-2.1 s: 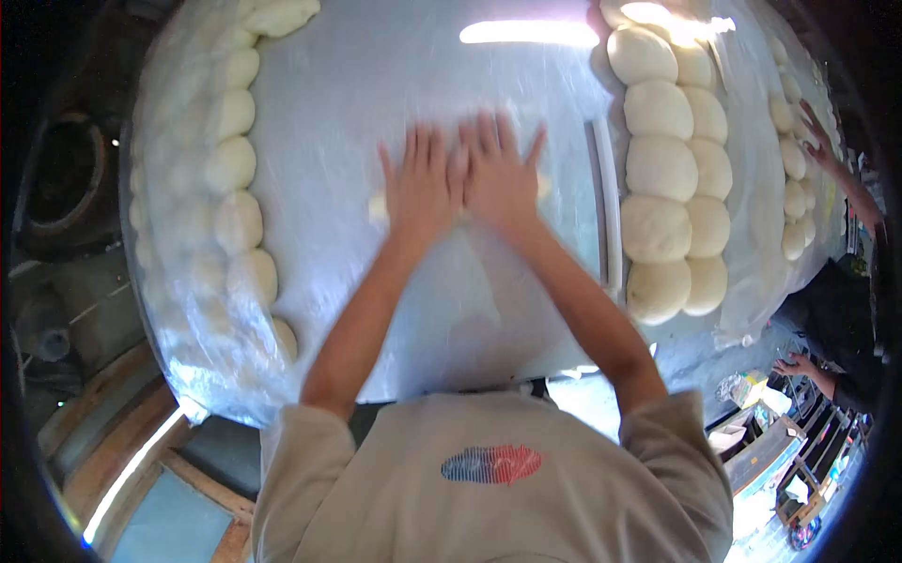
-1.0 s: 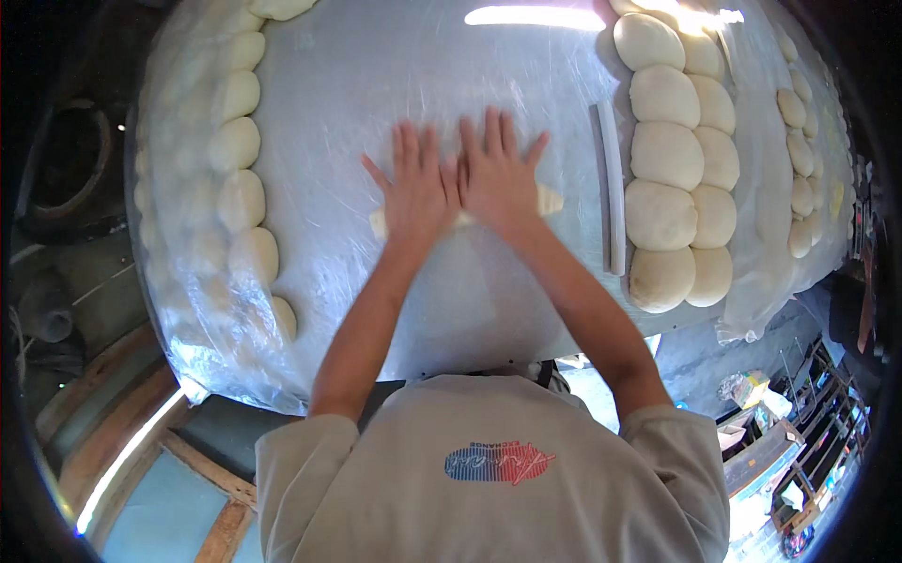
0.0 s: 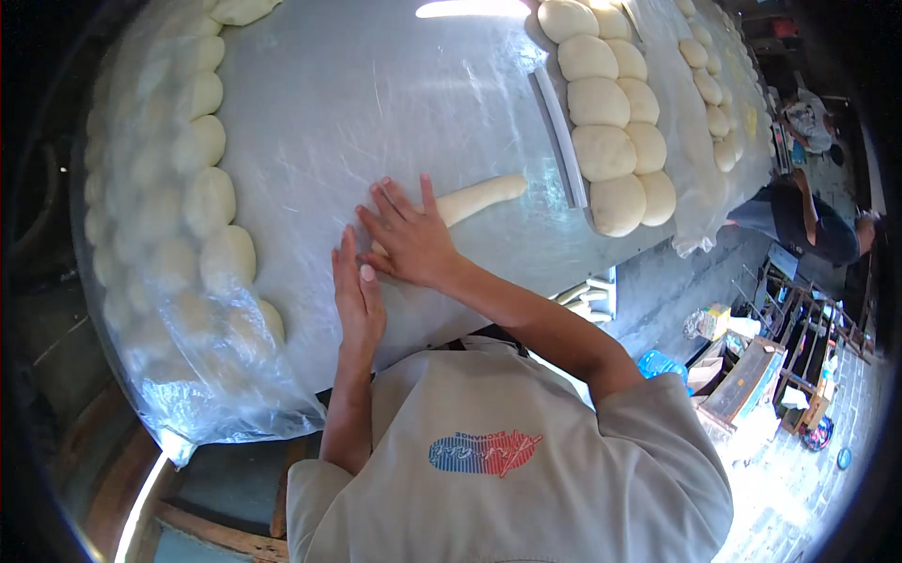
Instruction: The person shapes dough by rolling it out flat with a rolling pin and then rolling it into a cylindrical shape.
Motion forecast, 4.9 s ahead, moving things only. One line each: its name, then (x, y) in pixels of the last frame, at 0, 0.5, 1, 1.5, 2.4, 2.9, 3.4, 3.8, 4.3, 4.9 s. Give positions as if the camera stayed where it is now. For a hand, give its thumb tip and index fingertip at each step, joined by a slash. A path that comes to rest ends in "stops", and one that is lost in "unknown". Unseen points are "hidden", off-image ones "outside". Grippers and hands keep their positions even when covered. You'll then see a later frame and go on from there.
white rolling pin: (562, 137) (562, 137) (562, 137) (562, 137) (562, 137) (562, 137) (562, 137) (562, 137) (484, 110) (437, 78)
pale dough log: (444, 213) (444, 200) (506, 264) (703, 324) hidden hidden hidden hidden hidden hidden
pale dough piece: hidden hidden outside outside outside outside outside (452, 139) (452, 139) (436, 113)
left hand: (373, 266)/(355, 231) (332, 267)/(325, 232) (492, 254)/(482, 192) (535, 241)/(512, 209) (323, 106)/(281, 99) (339, 125)/(293, 117) (336, 107)/(295, 94) (369, 189)/(344, 168) (408, 143)/(368, 111) (380, 55)/(344, 34)
right hand: (366, 259)/(362, 207) (372, 242)/(371, 198) (548, 270)/(558, 242) (702, 324)/(708, 320) (718, 125)/(726, 111) outside outside (516, 186)/(536, 144) (513, 150)/(520, 131) (452, 62)/(470, 21)

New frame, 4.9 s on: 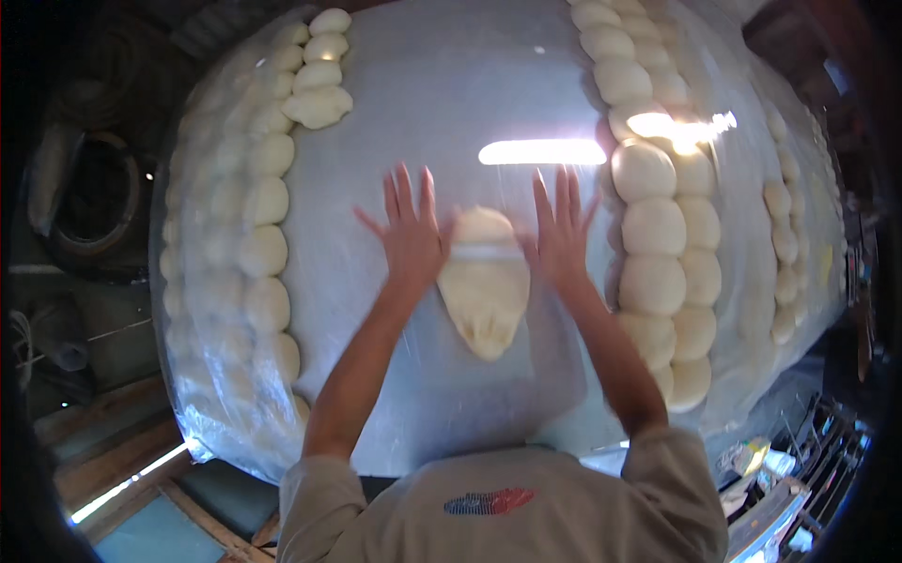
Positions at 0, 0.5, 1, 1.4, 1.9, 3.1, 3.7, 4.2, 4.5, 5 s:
white rolling pin: (486, 252) (478, 188) (469, 199) (482, 287) (497, 317) (589, 303) (603, 307) stops
pale dough piece: (483, 281) (484, 258) (482, 251) (480, 252) (484, 262) (485, 289) (492, 302) (487, 280) (484, 203) (492, 269)
left hand: (442, 198)/(408, 165) (456, 190)/(424, 150) (445, 170)/(405, 140) (473, 274)/(431, 230) (475, 279)/(424, 240) (445, 272)/(408, 240) (463, 204)/(464, 205) (348, 154)/(346, 141) (426, 292)/(429, 279) (457, 396)/(462, 372)
right hand: (512, 221)/(538, 176) (501, 176)/(515, 128) (500, 206)/(504, 179) (492, 277)/(517, 217) (500, 279)/(532, 229) (571, 352)/(582, 324) (528, 221)/(528, 208) (627, 139)/(612, 108) (576, 263)/(573, 248) (515, 405)/(518, 380)

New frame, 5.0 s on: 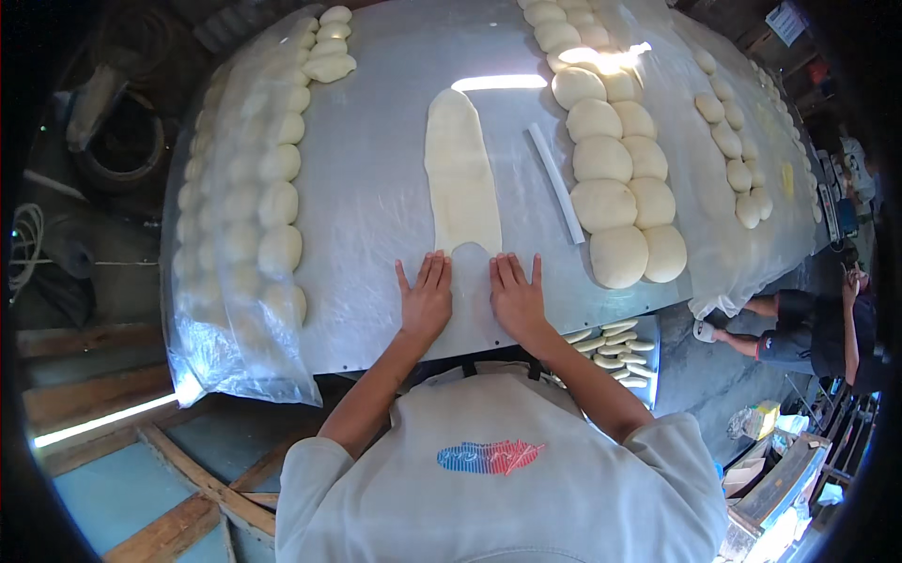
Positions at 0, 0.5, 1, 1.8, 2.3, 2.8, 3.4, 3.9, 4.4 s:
pale dough piece: (462, 176) (456, 180) (460, 178) (458, 186) (458, 186) (456, 197) stops
left hand: (442, 288)/(445, 262) (442, 299)/(438, 271) (442, 312)/(440, 289) (401, 277)/(397, 267) (415, 130)/(413, 123) (435, 113)/(441, 107) (433, 125)/(441, 118) (432, 153)/(441, 136) (445, 178)/(439, 157)
right hand: (497, 291)/(496, 263) (462, 291)/(466, 263) (451, 284)/(459, 254) (451, 332)/(443, 297) (475, 237)/(469, 208) (465, 115)/(458, 109) (470, 127)/(458, 116) (473, 143)/(463, 130) (474, 180)/(476, 159)

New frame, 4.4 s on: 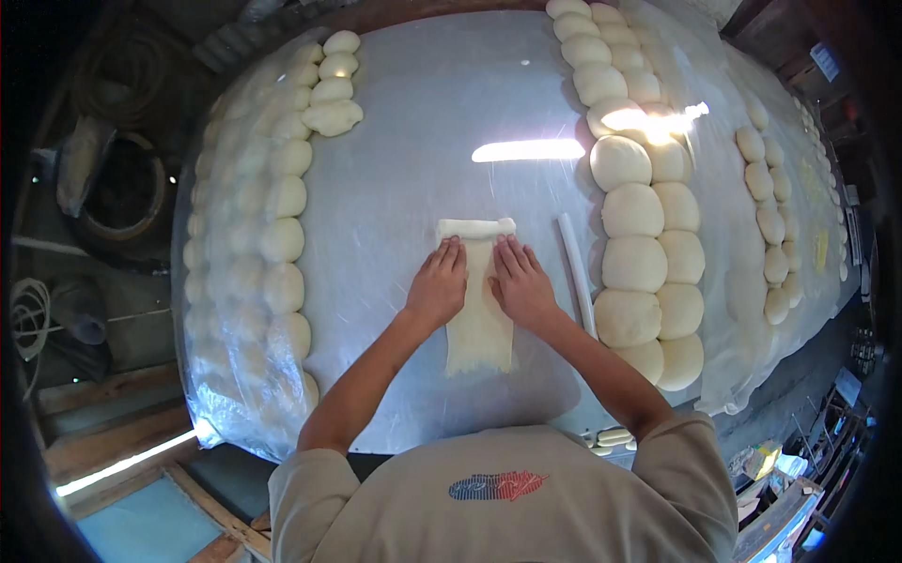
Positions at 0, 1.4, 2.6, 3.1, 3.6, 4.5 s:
pale dough piece: (478, 274) (481, 307) (481, 360) (479, 316) (479, 311) (479, 320)
left hand: (461, 271)/(456, 245) (466, 364)/(449, 326) (456, 414)/(449, 367) (458, 370)/(456, 333) (480, 287)/(454, 250) (480, 314)/(463, 278)
right hand: (493, 275)/(496, 249) (495, 360)/(512, 322) (511, 400)/(506, 370) (509, 359)/(498, 331) (471, 299)/(474, 263) (469, 310)/(471, 272)

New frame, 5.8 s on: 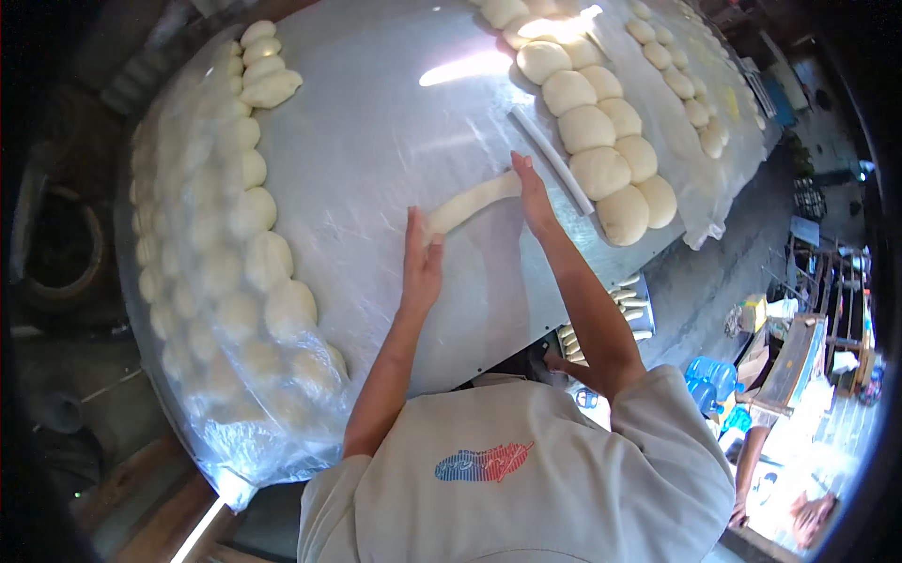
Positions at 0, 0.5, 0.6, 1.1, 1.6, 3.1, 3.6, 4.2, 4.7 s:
pale dough piece: (623, 215) (623, 215) (623, 215) (623, 215) (623, 215) (623, 215) (623, 215) (620, 215) (717, 162)
left hand: (433, 241)/(405, 215) (438, 235)/(441, 209) (420, 229)/(420, 200) (544, 242)/(542, 214) (641, 310)/(646, 290) (579, 299)/(579, 274) (574, 298)/(580, 274) (508, 318)/(508, 299) (469, 305)/(465, 290)
right hand: (542, 163)/(527, 155) (514, 203)/(518, 180) (504, 200)/(510, 178) (573, 246)/(571, 223) (669, 327)/(675, 316) (567, 374)/(574, 372) (614, 352)/(622, 347) (619, 237)/(623, 215) (744, 170)/(749, 140)

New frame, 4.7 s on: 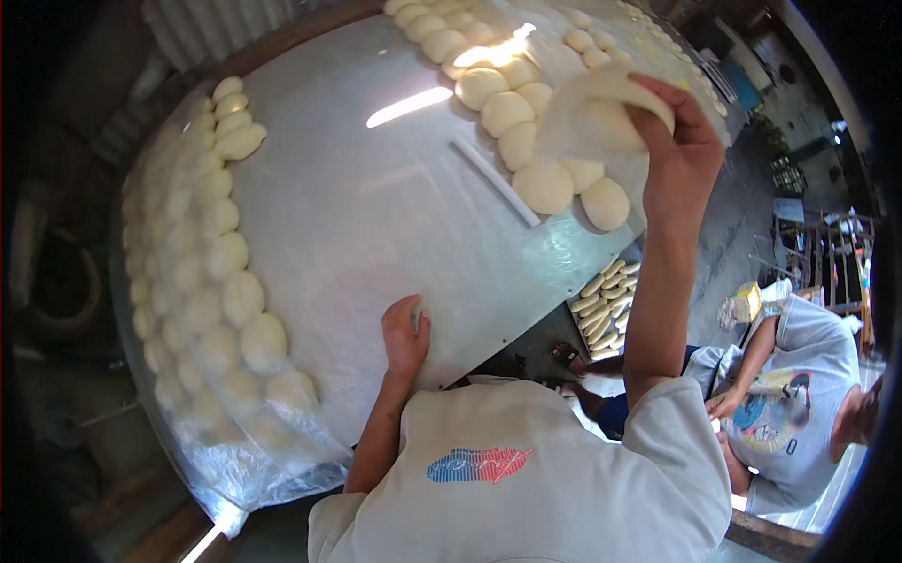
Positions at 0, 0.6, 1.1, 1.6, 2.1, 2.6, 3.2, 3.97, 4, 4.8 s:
white rolling pin: (496, 180) (496, 180) (369, 258) (354, 228) (341, 198) (348, 199) (367, 259) (367, 292) (367, 292) (393, 370)
pale dough piece: (599, 118) (366, 251) (366, 251) (363, 247) (361, 239) (359, 234) (355, 235) (350, 246) (351, 245) (359, 263)
left hand: (423, 311)/(417, 297) (365, 346)/(357, 338) (329, 270)/(302, 251) (319, 221)/(288, 206) (318, 202)/(290, 188) (312, 181)/(285, 169) (346, 277)/(314, 263) (339, 286)/(305, 272) (333, 278)/(300, 266) (390, 395)/(349, 391)
right hand: (623, 115)/(621, 86) (493, 205)/(511, 182) (408, 260)/(401, 233) (363, 198)/(370, 155) (357, 183)/(359, 149) (378, 198)/(373, 176) (380, 259)/(383, 214) (380, 264)/(388, 221) (382, 266)/(390, 223) (453, 364)/(426, 355)

